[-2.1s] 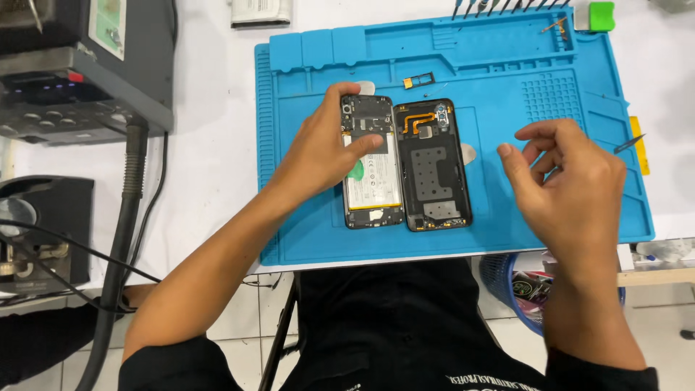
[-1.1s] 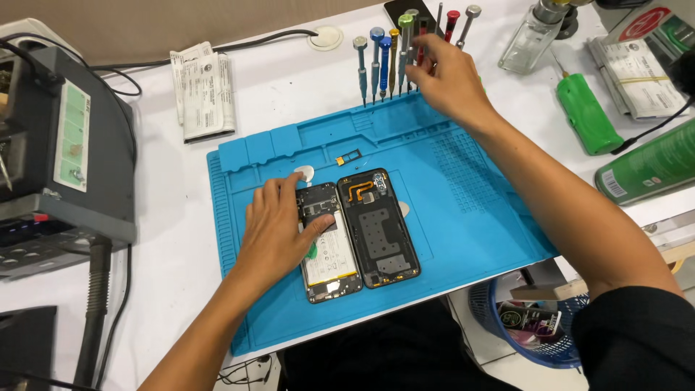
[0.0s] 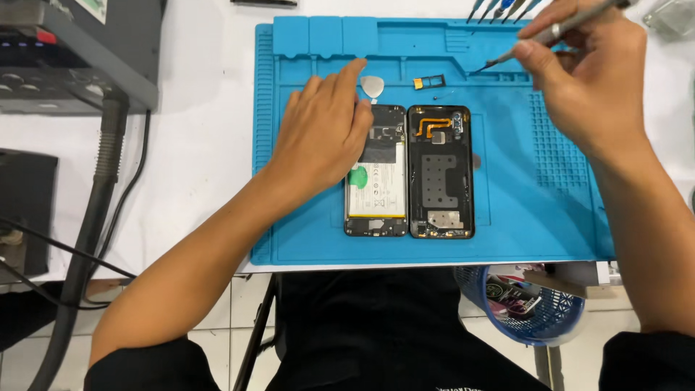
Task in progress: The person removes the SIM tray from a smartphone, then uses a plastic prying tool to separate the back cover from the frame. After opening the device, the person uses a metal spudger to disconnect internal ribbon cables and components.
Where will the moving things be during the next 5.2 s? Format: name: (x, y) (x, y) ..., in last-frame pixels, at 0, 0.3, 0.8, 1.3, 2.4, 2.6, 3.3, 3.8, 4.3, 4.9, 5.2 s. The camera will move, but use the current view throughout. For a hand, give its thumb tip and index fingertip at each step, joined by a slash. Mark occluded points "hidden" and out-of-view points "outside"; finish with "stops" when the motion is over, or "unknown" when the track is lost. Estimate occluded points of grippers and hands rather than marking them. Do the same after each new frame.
silver precision screwdriver: (554, 33) (454, 95) (428, 107) (432, 100) (422, 110) (422, 116) (429, 109) (427, 106) (428, 109) (444, 105) (445, 110)
left hand: (364, 102)/(363, 66) (366, 116)/(371, 93) (362, 193)/(370, 101) (362, 193)/(369, 103) (354, 165)/(359, 100) (350, 120)/(355, 99) (359, 88)/(348, 101) (320, 79)/(307, 96) (320, 69)/(296, 94) (327, 70)/(328, 52) (339, 72)/(340, 64)
right hand: (516, 40)/(525, 36) (433, 117)/(499, 23) (427, 120)/(429, 85) (419, 115)/(434, 85) (422, 117)/(430, 100) (431, 110)/(443, 112) (433, 112)/(428, 111) (426, 108)/(423, 101) (437, 106)/(425, 101) (442, 111)/(429, 100) (438, 119)/(433, 109)

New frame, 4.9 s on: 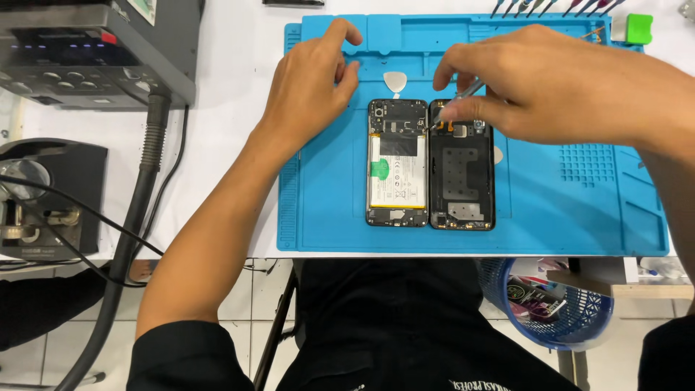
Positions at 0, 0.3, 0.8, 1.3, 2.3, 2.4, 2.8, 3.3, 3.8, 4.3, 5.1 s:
silver precision screwdriver: (467, 92) (467, 97) (465, 99) (467, 103) (497, 96) (487, 89) (469, 72) (462, 68) (449, 67) (452, 67) (457, 67)
left hand: (353, 65)/(354, 47) (364, 65)/(365, 57) (365, 68)/(367, 61) (365, 82)/(381, 67) (401, 86)/(404, 83) (380, 74)/(383, 68) (400, 132)/(391, 87) (401, 149)/(392, 93) stops
right hand: (464, 101)/(451, 91) (461, 109)/(455, 100) (470, 107)/(461, 98) (477, 108)/(464, 105) (502, 95)/(504, 90) (488, 89)/(491, 86) (467, 68)/(477, 65) (449, 53)/(472, 55) (443, 72)/(444, 69) (437, 69)/(458, 75) (462, 66)/(444, 70)

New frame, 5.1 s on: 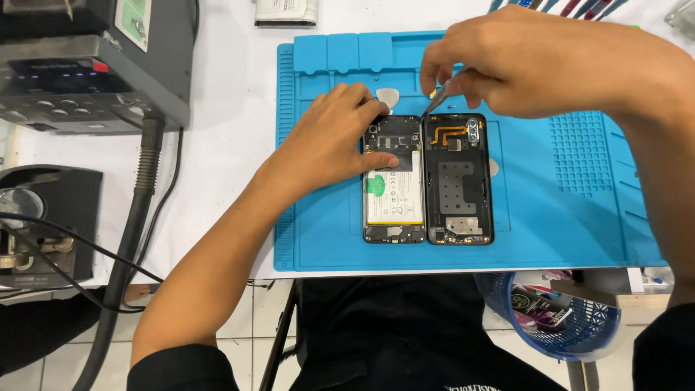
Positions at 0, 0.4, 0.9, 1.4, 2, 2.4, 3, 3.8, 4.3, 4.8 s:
silver precision screwdriver: (447, 87) (450, 90) (459, 87) (464, 90) (524, 107) (492, 95) (432, 115) (409, 127) (416, 120) (418, 120)
left hand: (396, 167)/(383, 114) (396, 166)/(383, 116) (403, 145)/(385, 114) (401, 130)/(397, 103) (445, 163)/(438, 157) (381, 106)/(381, 97) (383, 163)/(382, 117) stops
right hand: (452, 86)/(435, 89) (449, 90)/(442, 86) (447, 94)/(450, 93) (466, 89)/(457, 91) (520, 100)/(530, 111) (492, 99)/(481, 98) (444, 108)/(437, 113) (401, 123)/(418, 126) (412, 122)/(403, 116) (422, 114)/(415, 120)

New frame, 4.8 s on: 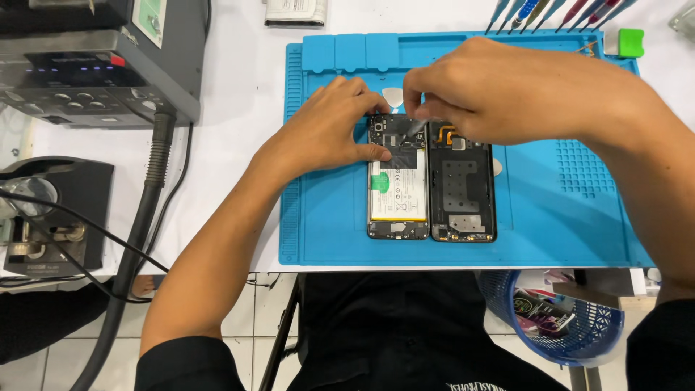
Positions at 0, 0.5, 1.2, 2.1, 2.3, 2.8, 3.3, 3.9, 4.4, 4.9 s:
silver precision screwdriver: (425, 117) (424, 119) (430, 116) (504, 123) (530, 118) (448, 91) (446, 90) (435, 90) (433, 92) (435, 85)
left hand: (388, 160)/(387, 115) (389, 160)/(388, 115) (389, 161)/(388, 116) (446, 166)/(437, 160) (450, 163)/(459, 153) (394, 160)/(388, 112) stops
right hand: (428, 111)/(421, 118) (419, 124)/(419, 118) (435, 125)/(417, 120) (509, 122)/(495, 131) (531, 111)/(522, 116) (457, 83)/(455, 83) (450, 79)/(449, 80) (434, 76)/(440, 90) (430, 93)/(449, 94) (434, 82)/(431, 90)

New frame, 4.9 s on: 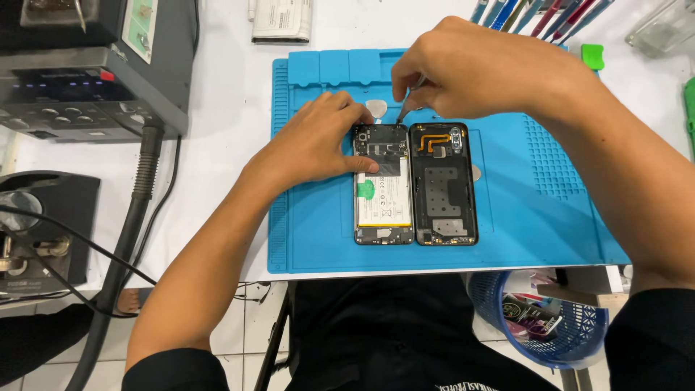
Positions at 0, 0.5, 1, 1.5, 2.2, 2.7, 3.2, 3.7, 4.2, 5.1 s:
silver precision screwdriver: (413, 97) (413, 97) (416, 98) (422, 98) (436, 94) (499, 108) (433, 105) (390, 100) (379, 100) (367, 97)
left hand: (376, 172)/(369, 126) (377, 171)/(371, 126) (376, 172)/(369, 127) (376, 172)/(371, 126) (386, 157)/(380, 122) (431, 173)/(434, 169) (368, 155)/(362, 113) (369, 175)/(359, 128) (368, 176)/(354, 131) (366, 177)/(352, 133)
right hand: (411, 94)/(409, 102) (410, 95)/(406, 98) (415, 88)/(407, 94) (414, 98)/(415, 98) (441, 93)/(432, 97) (494, 111)/(489, 109) (439, 103)/(430, 105) (399, 92)/(393, 96) (387, 91)/(381, 95) (370, 84)/(373, 93)

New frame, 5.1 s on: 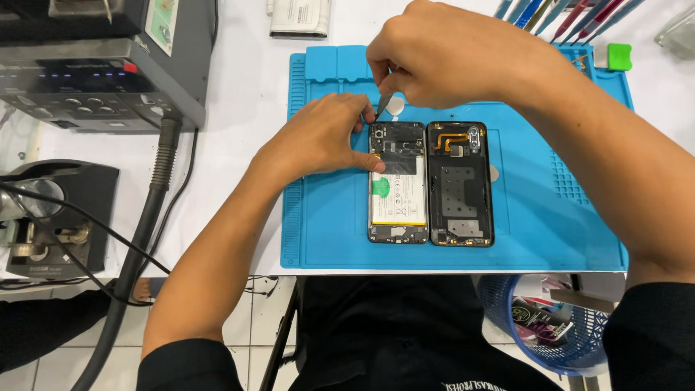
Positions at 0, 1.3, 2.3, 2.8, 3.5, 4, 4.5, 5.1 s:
silver precision screwdriver: (388, 93) (387, 95) (390, 94) (392, 97) (416, 93) (495, 121) (514, 112) (400, 125)
left hand: (382, 174)/(370, 129) (383, 172)/(369, 128) (383, 173)/(370, 127) (384, 173)/(369, 129) (392, 150)/(384, 126) (445, 167)/(435, 165) (420, 128)/(419, 122) (377, 184)/(379, 126)
right hand: (391, 80)/(394, 89) (378, 92)/(378, 84) (381, 90)/(377, 80) (390, 91)/(387, 86) (423, 87)/(423, 92) (486, 130)/(485, 131) (506, 117)/(512, 112) (404, 118)/(404, 119)

